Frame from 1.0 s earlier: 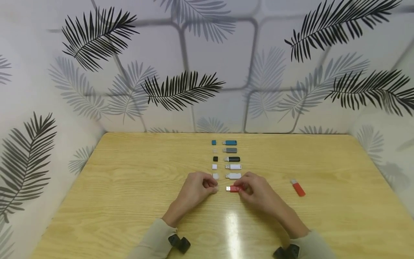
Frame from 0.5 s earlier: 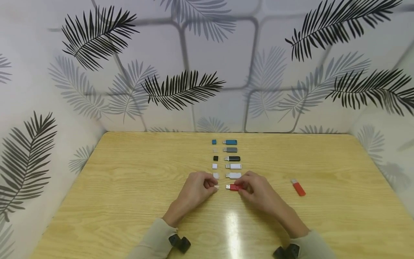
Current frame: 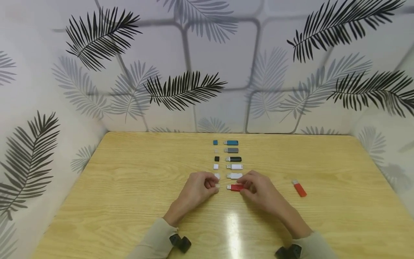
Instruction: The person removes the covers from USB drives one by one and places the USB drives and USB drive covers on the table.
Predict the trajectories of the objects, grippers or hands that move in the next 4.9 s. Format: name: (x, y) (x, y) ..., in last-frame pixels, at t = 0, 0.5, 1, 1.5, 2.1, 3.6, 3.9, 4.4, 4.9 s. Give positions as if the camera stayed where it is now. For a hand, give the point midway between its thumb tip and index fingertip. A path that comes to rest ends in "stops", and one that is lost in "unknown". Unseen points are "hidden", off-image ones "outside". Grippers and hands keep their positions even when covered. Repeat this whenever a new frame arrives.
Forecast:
red USB drive: (299, 189) (299, 189) (300, 188) (300, 188) (299, 189) (273, 193) (268, 194) (261, 195) (253, 197)
clear USB cover: (295, 182) (295, 182) (295, 182) (295, 182) (292, 183) (264, 190) (260, 191) (252, 193) (244, 196)
left hand: (218, 182) (217, 181) (220, 174) (224, 176) (238, 179) (262, 186) (259, 187) (252, 190) (244, 192)
right hand: (237, 184) (254, 177) (272, 178) (288, 181) (292, 185) (270, 190) (266, 191) (259, 192) (250, 194)

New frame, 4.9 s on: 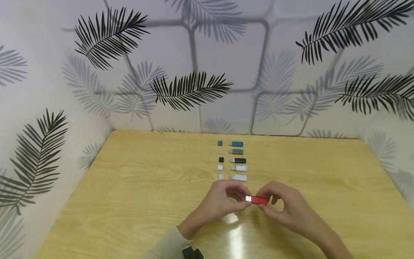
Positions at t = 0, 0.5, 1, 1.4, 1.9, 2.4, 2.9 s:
red USB drive: (257, 200) (253, 200) (251, 198) (249, 197) (244, 200) (241, 201) (240, 201)
clear USB cover: (248, 199) (235, 198) (223, 196) (220, 196) stops
left hand: (248, 195) (236, 194) (225, 192) (224, 191) stops
right hand: (254, 197) (251, 197) (250, 195) (249, 193) (245, 197) (240, 198) (240, 197)

